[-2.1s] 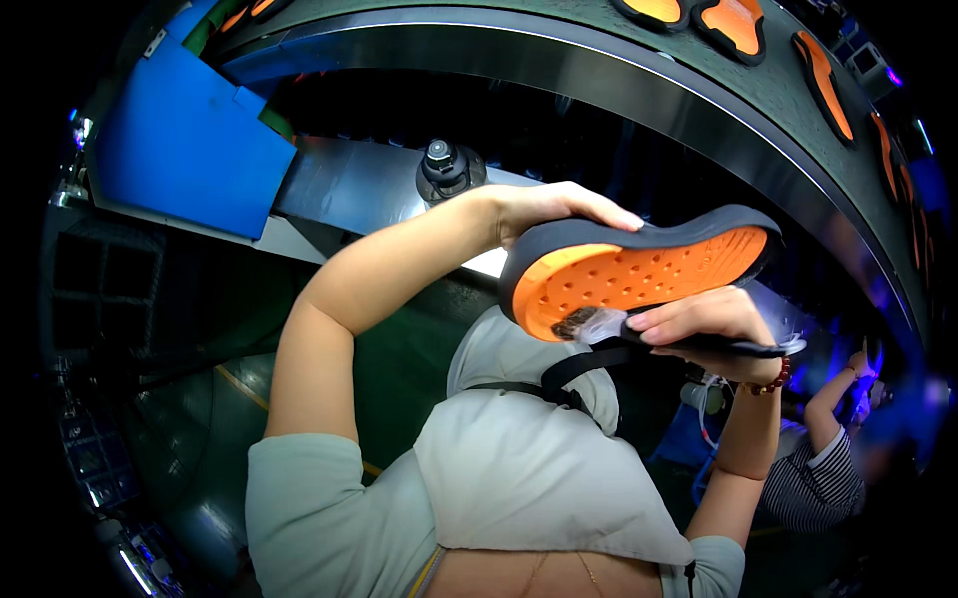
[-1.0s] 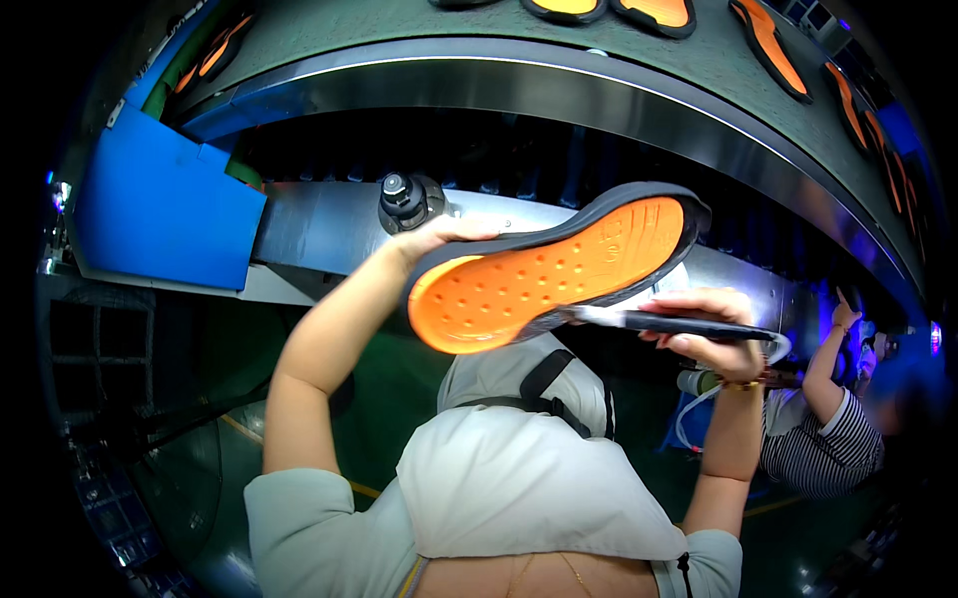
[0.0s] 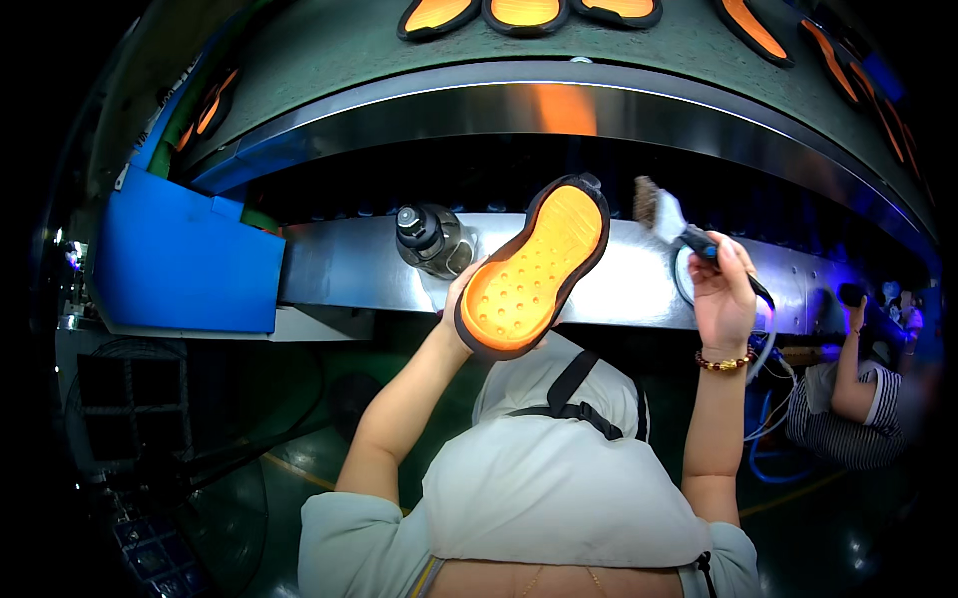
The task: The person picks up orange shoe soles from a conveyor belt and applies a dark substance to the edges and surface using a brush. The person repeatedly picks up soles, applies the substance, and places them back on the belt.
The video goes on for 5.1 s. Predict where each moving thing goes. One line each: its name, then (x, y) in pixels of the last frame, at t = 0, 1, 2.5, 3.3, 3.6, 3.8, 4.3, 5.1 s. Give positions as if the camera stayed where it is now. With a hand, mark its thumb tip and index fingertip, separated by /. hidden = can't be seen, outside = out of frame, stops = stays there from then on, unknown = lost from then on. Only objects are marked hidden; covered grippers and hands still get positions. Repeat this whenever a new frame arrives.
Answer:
orange shoe sole with black rim: (533, 266) (228, 95) stops
orange shoe sole with black rim: (440, 13) (422, 6) (553, 258) (573, 279) (564, 252) (536, 230) (508, 198) (623, 179)
black-handled glue brush with hose: (699, 244) (679, 288) (606, 193) (626, 242) (634, 264) (643, 289) (651, 354) (627, 310)
left hand: (501, 265)/(546, 269) (409, 19)/(403, 17) (479, 207)/(567, 195) (487, 216)/(572, 202) (473, 205)/(559, 183) (438, 197)/(547, 163) (383, 183)/(489, 122) (507, 217)/(540, 197)
right hand: (728, 250)/(713, 235) (689, 295)/(686, 278) (607, 195)/(604, 180) (607, 250)/(601, 228) (617, 278)/(612, 255) (618, 309)/(613, 288) (634, 372)/(627, 355) (619, 313)/(611, 295)

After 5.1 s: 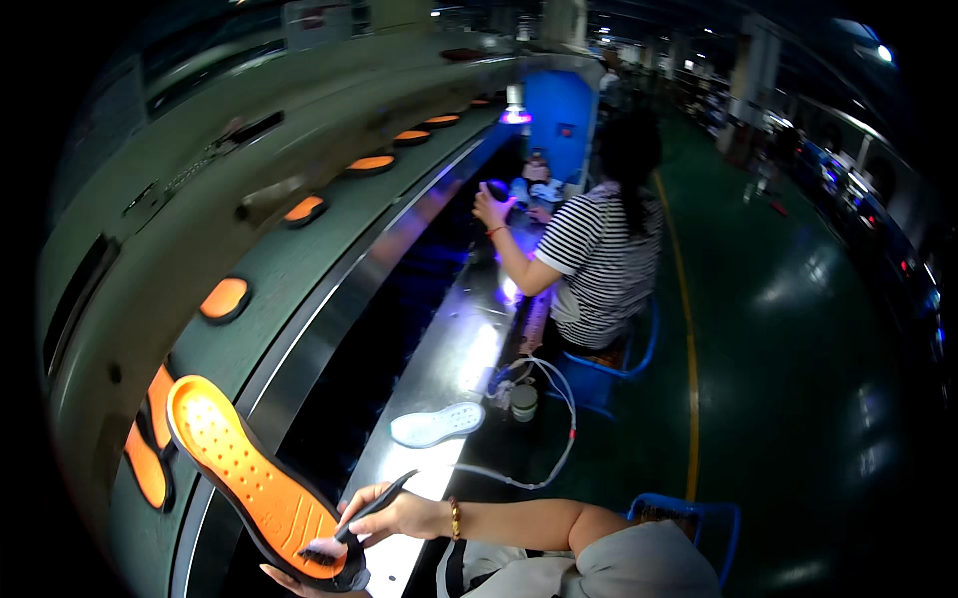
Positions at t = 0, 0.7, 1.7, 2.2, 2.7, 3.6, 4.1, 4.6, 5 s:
orange shoe sole with black rim: (262, 481) (251, 478) (239, 502) (346, 530) (371, 543) (376, 537) (361, 533) (345, 511) (332, 515)
black-handled glue brush with hose: (359, 517) (382, 555) (381, 562) (400, 541) (424, 498) (376, 474) (370, 480) (410, 531) (392, 501)
left hand: (268, 551)/(274, 521) (274, 569)/(280, 544) (257, 570)/(258, 551) (315, 543)/(333, 531) (329, 563)/(351, 548) (311, 534)/(352, 487) (300, 544)/(331, 490) (289, 534)/(316, 478) (270, 544)/(294, 478)
right hand: (355, 525)/(346, 522) (381, 569)/(361, 562) (391, 578)/(374, 576) (415, 553)/(398, 557) (434, 516)/(419, 519) (372, 484)/(359, 476) (368, 490)/(353, 482) (415, 554)/(399, 553) (391, 524)/(379, 516)

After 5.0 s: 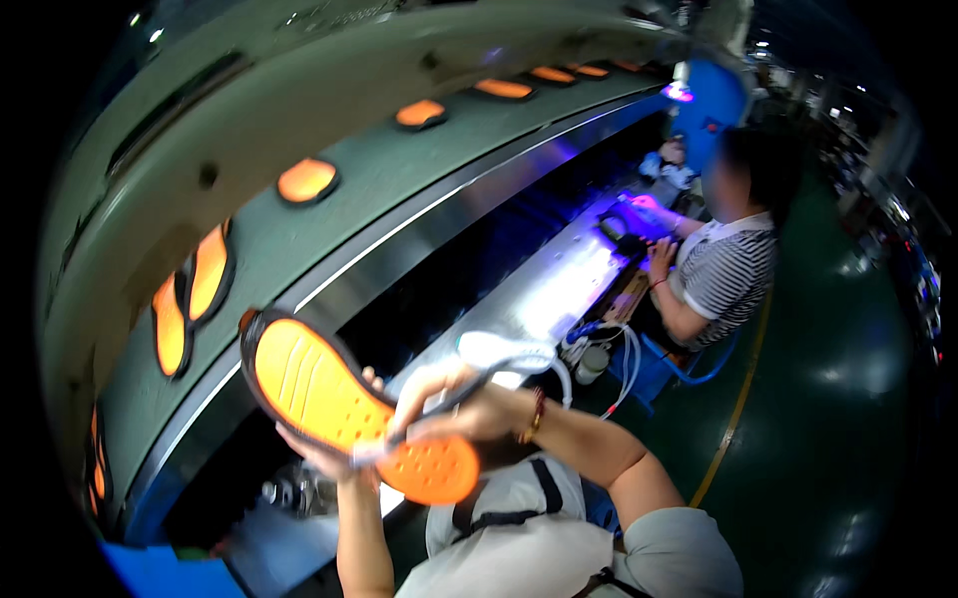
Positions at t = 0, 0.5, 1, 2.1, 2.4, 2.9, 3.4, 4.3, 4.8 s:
orange shoe sole with black rim: (356, 411) (299, 426) (315, 386) (395, 456) (399, 454) (396, 439) (114, 441) (114, 441) hidden
black-handled glue brush with hose: (427, 417) (457, 467) (442, 424) (480, 417) (500, 395) (448, 326) (499, 363) (539, 366) (502, 355)
left hand: (279, 422)/(331, 362) (245, 441)/(278, 371) (291, 457)/(326, 396) (349, 451)/(378, 447) (337, 475)/(363, 465) (362, 464)/(388, 438) (136, 459)/(141, 433) (285, 229)/(278, 215) (309, 199)/(306, 187)
right hand: (416, 440)/(407, 428) (453, 472)/(434, 462) (456, 429)/(441, 416) (497, 425)/(477, 423) (514, 403)/(499, 400) (446, 330)/(440, 319) (505, 363)/(497, 354) (542, 364)/(539, 360) (493, 347)/(486, 345)

